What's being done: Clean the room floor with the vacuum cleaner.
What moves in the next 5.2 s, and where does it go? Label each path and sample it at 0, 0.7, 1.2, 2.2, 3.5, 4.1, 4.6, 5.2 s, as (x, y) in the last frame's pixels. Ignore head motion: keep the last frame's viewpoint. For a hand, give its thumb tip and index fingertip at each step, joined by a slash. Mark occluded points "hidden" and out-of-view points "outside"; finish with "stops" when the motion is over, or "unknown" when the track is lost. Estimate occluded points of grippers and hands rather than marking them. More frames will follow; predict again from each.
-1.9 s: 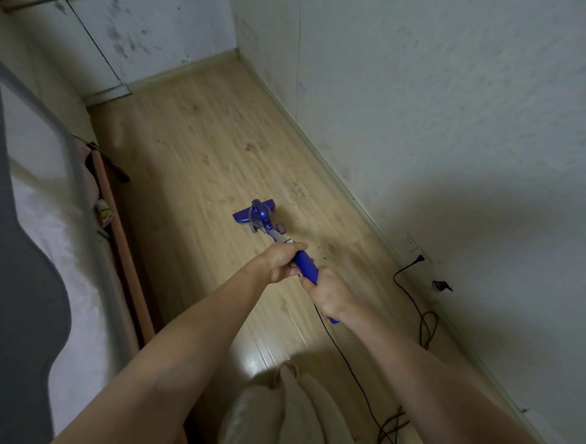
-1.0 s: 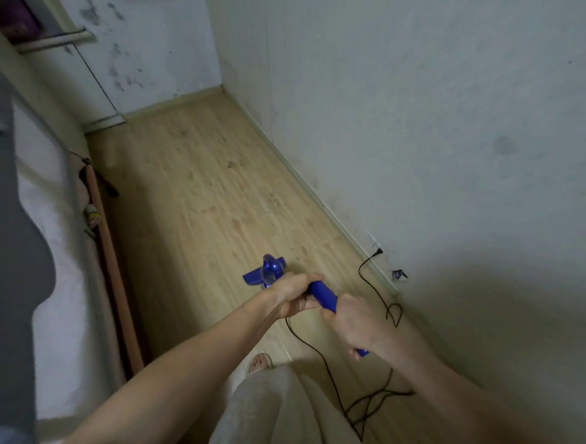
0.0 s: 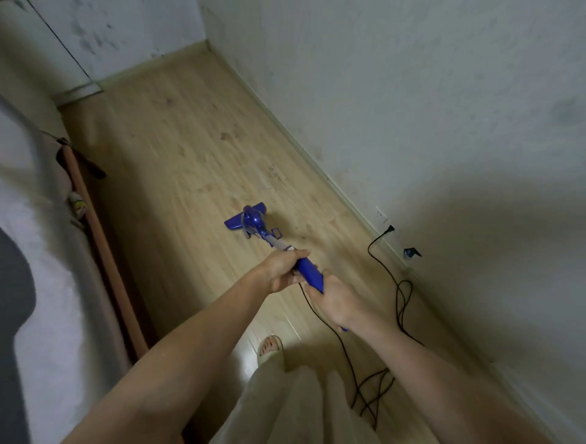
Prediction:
blue corded stick vacuum cleaner: (306, 267) (271, 240) (338, 311) (286, 267) (283, 192) (280, 185) (284, 176) (286, 183)
left hand: (310, 253)/(308, 257) (275, 223)/(273, 228) (342, 293)/(336, 295) (298, 249)/(295, 257) (292, 184)/(290, 190) (287, 177)/(284, 181) (290, 167)/(288, 173) (290, 175)/(289, 177)
right hand: (307, 283)/(317, 287) (268, 252)/(280, 257) (339, 332)/(349, 333) (275, 278)/(284, 288) (276, 202)/(281, 209) (273, 193)/(280, 200) (279, 184)/(285, 191) (281, 190)/(289, 200)

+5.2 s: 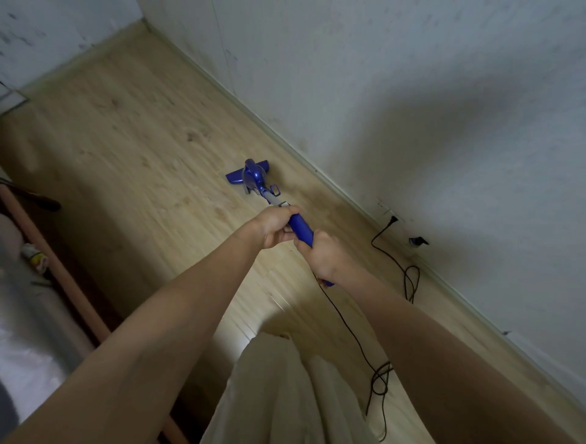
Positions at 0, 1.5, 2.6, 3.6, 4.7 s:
blue corded stick vacuum cleaner: (299, 224) outside (303, 241) (332, 114) (217, 64)
left hand: (299, 211)/(299, 214) (427, 422)/(412, 411) (315, 223)/(312, 231) (334, 103)/(327, 110) (218, 52)/(221, 63)
right hand: (298, 239)/(307, 247) outside (296, 263)/(301, 268) (339, 117)/(346, 127) (212, 68)/(221, 74)

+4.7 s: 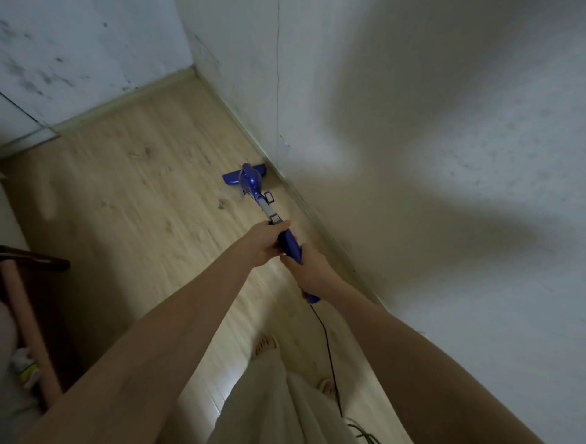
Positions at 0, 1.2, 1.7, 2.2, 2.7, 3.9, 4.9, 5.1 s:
blue corded stick vacuum cleaner: (287, 241) (422, 378) (386, 349) (299, 276) (271, 240) (397, 388) (297, 388) (269, 357)
left hand: (291, 223)/(290, 228) (414, 345)/(417, 361) (388, 323)/(385, 333) (305, 260)/(301, 261) (276, 224)/(274, 227) (393, 356)/(393, 369) (299, 358)/(296, 362) (270, 335)/(268, 337)
right hand: (283, 256)/(292, 258) (441, 422)/(446, 419) (390, 372)/(412, 392) (298, 295)/(306, 297) (266, 256)/(276, 258) (415, 424)/(424, 426) (304, 419)/(323, 431) (272, 382)/(287, 387)

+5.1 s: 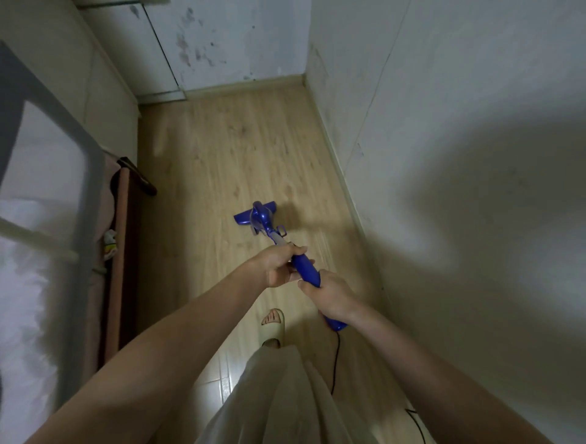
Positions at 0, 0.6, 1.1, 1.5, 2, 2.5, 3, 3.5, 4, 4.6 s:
blue corded stick vacuum cleaner: (302, 265) (260, 202) (246, 199) (246, 223) (296, 295) (299, 318) (225, 288) (150, 263) (137, 211) (137, 145)
left hand: (308, 252)/(306, 253) (263, 188)/(263, 190) (251, 185)/(250, 187) (253, 210)/(253, 212) (304, 277)/(302, 283) (300, 299)/(301, 303) (231, 268)/(233, 273) (159, 247)/(167, 250) (143, 195)/(149, 201) (139, 131)/(145, 140)
right hand: (299, 281)/(309, 289) (254, 211)/(262, 218) (239, 207)/(247, 213) (240, 235)/(245, 242) (295, 313)/(310, 326) (302, 338)/(313, 342) (215, 306)/(233, 317) (139, 281)/(146, 291) (125, 219)/(138, 230) (127, 150)/(139, 159)

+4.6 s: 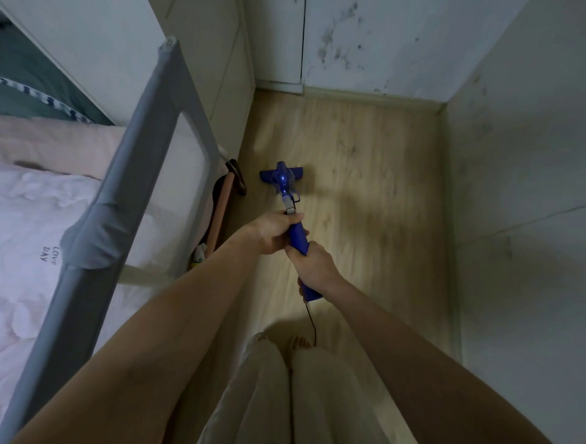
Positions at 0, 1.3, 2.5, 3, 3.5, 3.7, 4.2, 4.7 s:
blue corded stick vacuum cleaner: (296, 233) (302, 234) (271, 114) (270, 103) (295, 125) (311, 145) (326, 210) (301, 188)
left hand: (305, 217)/(301, 218) (315, 221)/(310, 221) (280, 102)/(280, 109) (278, 89)/(278, 97) (305, 113)/(300, 116) (321, 135)/(315, 136) (343, 204)/(335, 207) (316, 184)/(310, 183)
right hand: (288, 245)/(294, 255) (292, 244)/(300, 256) (265, 122)/(271, 132) (263, 108)/(270, 119) (291, 135)/(299, 145) (308, 153)/(317, 163) (318, 217)/(319, 232) (291, 198)/(295, 210)

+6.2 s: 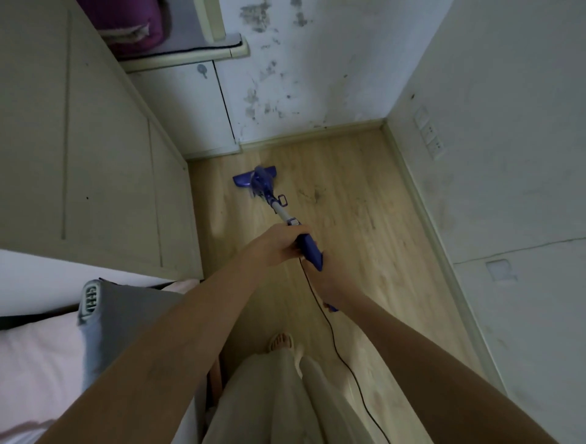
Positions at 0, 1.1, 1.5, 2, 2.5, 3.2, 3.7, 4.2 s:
blue corded stick vacuum cleaner: (307, 245) outside (386, 411) (373, 340) (343, 254) (335, 218) (330, 194) (338, 206)
left hand: (314, 231)/(311, 233) (434, 422)/(418, 412) (403, 388)/(383, 370) (384, 322)/(378, 321) (352, 242)/(351, 242) (342, 207)/(341, 209) (338, 180)/(335, 182) (346, 193)/(342, 195)
right hand: (304, 259)/(311, 264) outside outside (375, 366)/(377, 363) (341, 268)/(345, 272) (333, 232)/(336, 235) (329, 204)/(332, 208) (338, 217)/(341, 223)

